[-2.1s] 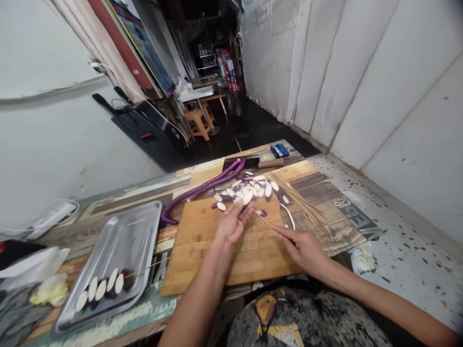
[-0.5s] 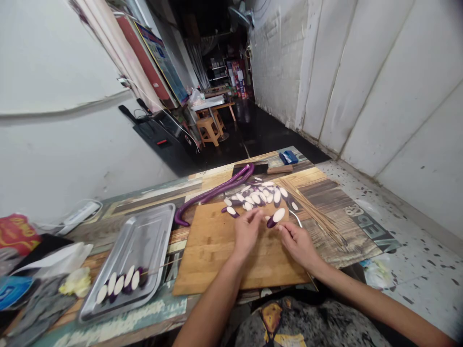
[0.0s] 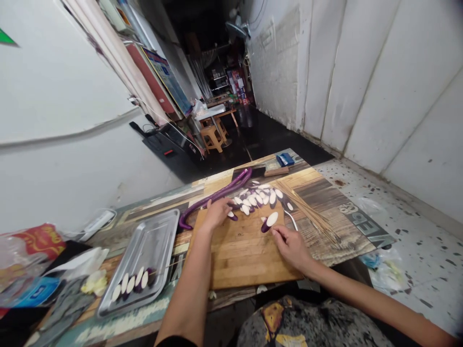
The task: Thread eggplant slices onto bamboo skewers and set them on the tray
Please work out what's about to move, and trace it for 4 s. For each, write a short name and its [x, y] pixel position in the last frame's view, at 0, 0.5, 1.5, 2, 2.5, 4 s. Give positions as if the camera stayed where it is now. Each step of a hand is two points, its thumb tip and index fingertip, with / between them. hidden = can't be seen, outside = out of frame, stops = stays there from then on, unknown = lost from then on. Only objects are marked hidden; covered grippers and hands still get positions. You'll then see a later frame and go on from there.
eggplant slice: [231, 214] [234, 205] [246, 202] [243, 205] [243, 206] [247, 209]
left hand: [229, 208]/[235, 203] [233, 206]/[235, 203] [249, 206]/[249, 198] [246, 205]/[246, 202] [245, 205]/[245, 204] [249, 208]/[248, 210]

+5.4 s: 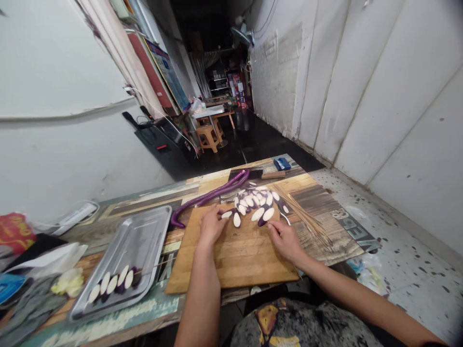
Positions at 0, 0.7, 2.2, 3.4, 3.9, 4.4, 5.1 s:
bamboo skewer: [267, 223] [262, 233] [262, 234] [262, 233] [263, 232] [262, 227] [264, 227]
eggplant slice: [268, 215] [261, 224] [261, 225] [261, 225] [262, 223] [262, 219] [264, 219]
eggplant slice: [258, 215] [251, 226] [251, 227] [251, 227] [251, 225] [252, 219] [253, 219]
eggplant slice: hidden [237, 206] [237, 204] [241, 206] [244, 206] [252, 208] [255, 207]
right hand: [269, 225]/[264, 227] [265, 236]/[258, 238] [265, 236]/[258, 238] [265, 236]/[258, 238] [264, 234]/[258, 237] [265, 229]/[259, 231] [266, 230]/[260, 230]

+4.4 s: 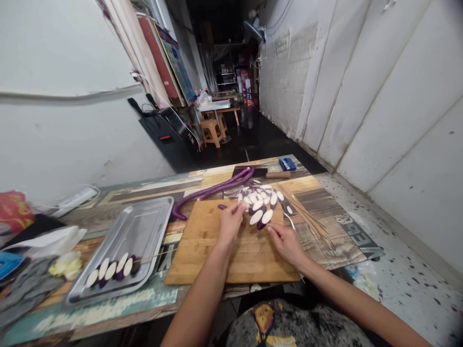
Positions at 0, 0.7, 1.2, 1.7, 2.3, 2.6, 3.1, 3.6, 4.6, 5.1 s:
bamboo skewer: [266, 226] [268, 226] [266, 230] [266, 231] [266, 230] [266, 229] [263, 223] [253, 217] [251, 223] [251, 223]
eggplant slice: [266, 218] [269, 217] [266, 221] [265, 222] [265, 222] [265, 221] [263, 215] [250, 205] [246, 214] [247, 213]
eggplant slice: [256, 217] [258, 217] [255, 222] [254, 223] [255, 223] [255, 222] [253, 215] [241, 203] [237, 215] [237, 216]
eggplant slice: [258, 205] [260, 205] [255, 210] [254, 210] [255, 210] [255, 209] [253, 203] [242, 193] [234, 201] [235, 200]
eggplant slice: hidden [238, 214] [239, 209] [240, 203] [243, 204] [244, 206] [244, 201] [233, 192] [227, 200] [225, 203]
left hand: [245, 204]/[245, 203] [241, 218]/[238, 215] unknown
right hand: [269, 228]/[263, 229] [270, 229]/[264, 229] [268, 232]/[261, 234] [269, 234]/[262, 235] [268, 233]/[261, 236] [268, 232]/[262, 237] [265, 226]/[259, 228] [260, 228]/[255, 234] [258, 232]/[252, 237] [259, 232]/[254, 236]

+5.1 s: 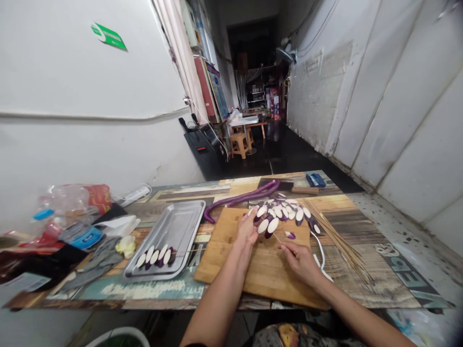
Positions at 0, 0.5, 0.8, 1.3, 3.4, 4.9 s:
bamboo skewer: [276, 236] [275, 235] [276, 235] [275, 237] [175, 239] [175, 239]
eggplant slice: [273, 226] [273, 225] [273, 226] [272, 227] [168, 234] [168, 234]
eggplant slice: [263, 227] [263, 224] [263, 225] [262, 227] [158, 240] [158, 240]
eggplant slice: [262, 211] [263, 213] [264, 214] [262, 216] [157, 234] [157, 234]
eggplant slice: [253, 212] [257, 211] hidden hidden [147, 238] [147, 238]
left hand: [258, 207]/[257, 207] [257, 206]/[259, 208] [262, 207]/[261, 210] [260, 208]/[259, 211] [258, 215]/[257, 208] [267, 213]/[268, 210]
right hand: [282, 247]/[277, 250] [282, 246]/[277, 249] [283, 246]/[276, 247] [280, 251]/[277, 247] [340, 221]/[347, 223] [305, 262]/[295, 252]

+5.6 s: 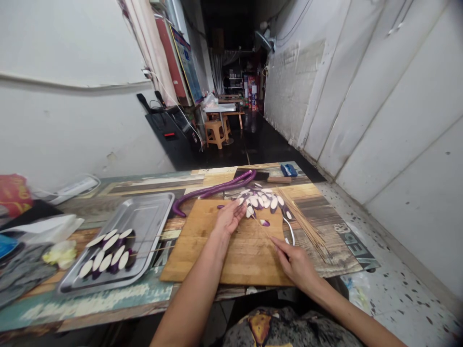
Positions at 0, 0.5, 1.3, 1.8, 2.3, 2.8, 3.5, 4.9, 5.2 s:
bamboo skewer: [267, 235] [267, 234] [267, 235] [265, 233] [264, 226] [264, 228] stops
right hand: [278, 249]/[268, 238] [277, 248]/[267, 238] [277, 248]/[266, 238] [275, 246]/[265, 236] [268, 231]/[259, 220] [269, 236]/[259, 224] stops

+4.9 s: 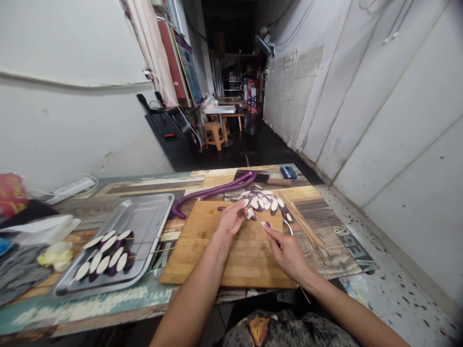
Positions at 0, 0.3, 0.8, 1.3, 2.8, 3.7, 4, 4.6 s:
bamboo skewer: [267, 231] [267, 231] [265, 229] [265, 230] [278, 232] [270, 241] stops
eggplant slice: [245, 202] [246, 202] [248, 204] [246, 204] [266, 211] [259, 228] stops
eggplant slice: [250, 213] [250, 213] [250, 213] [250, 213] [249, 211] [242, 204] stops
left hand: [246, 202]/[245, 202] [247, 203]/[246, 202] [249, 203]/[248, 204] [248, 202]/[246, 202] [251, 214]/[251, 211] [242, 201]/[242, 199] [244, 203]/[241, 199] [247, 200]/[243, 199]
right hand: [271, 238]/[261, 226] [270, 237]/[261, 227] [268, 233]/[260, 223] [268, 236]/[259, 222] [278, 232]/[273, 232] [278, 249]/[269, 242] stops

